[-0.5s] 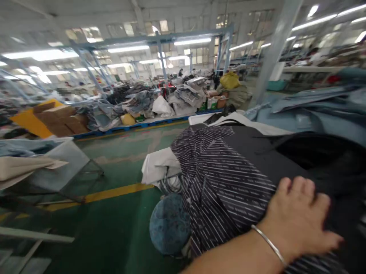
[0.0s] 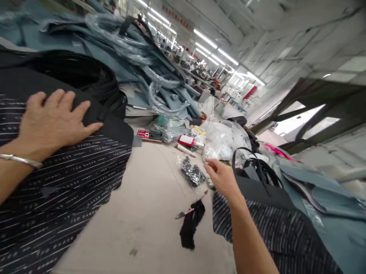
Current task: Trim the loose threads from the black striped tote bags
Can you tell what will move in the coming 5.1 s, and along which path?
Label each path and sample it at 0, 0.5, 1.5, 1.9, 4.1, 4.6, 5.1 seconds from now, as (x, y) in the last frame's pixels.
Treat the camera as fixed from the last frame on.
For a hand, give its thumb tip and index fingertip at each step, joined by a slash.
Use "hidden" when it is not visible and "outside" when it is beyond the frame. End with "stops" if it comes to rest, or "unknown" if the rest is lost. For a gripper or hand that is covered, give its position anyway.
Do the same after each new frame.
black striped tote bag: hidden hidden hidden hidden outside (113, 262) outside
pink thread snips: (190, 209) (190, 209) (190, 209) (180, 215) (170, 235) (165, 236) (170, 254)
black cloth scrap: (192, 225) (192, 225) (192, 225) (182, 235) (188, 263) (178, 253) (182, 270)
left hand: (98, 122)/(86, 104) (30, 126)/(22, 112) (25, 179)/(21, 175) (73, 196)/(89, 183) unknown

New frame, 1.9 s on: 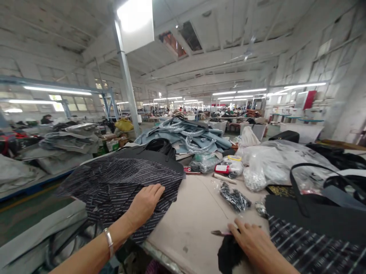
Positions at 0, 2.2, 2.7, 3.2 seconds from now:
black striped tote bag: hidden (170, 249) (174, 242) (176, 257)
pink thread snips: (224, 233) (204, 221) (201, 223) (204, 231)
black cloth scrap: (230, 254) (215, 237) (210, 233) (211, 240)
right hand: (247, 236)/(232, 232) (192, 226)/(196, 229) (188, 227)/(191, 239) (193, 233)/(195, 247)

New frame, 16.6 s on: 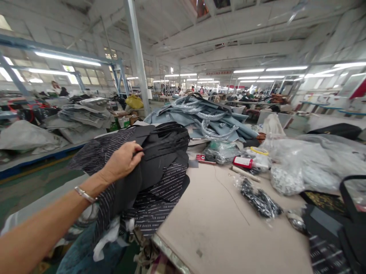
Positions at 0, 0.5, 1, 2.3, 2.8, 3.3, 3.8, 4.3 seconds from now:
black striped tote bag: (126, 160) (236, 270) outside hidden outside outside outside outside
left hand: (146, 152)/(142, 151) (259, 144)/(241, 133) (286, 242)/(278, 225) unknown

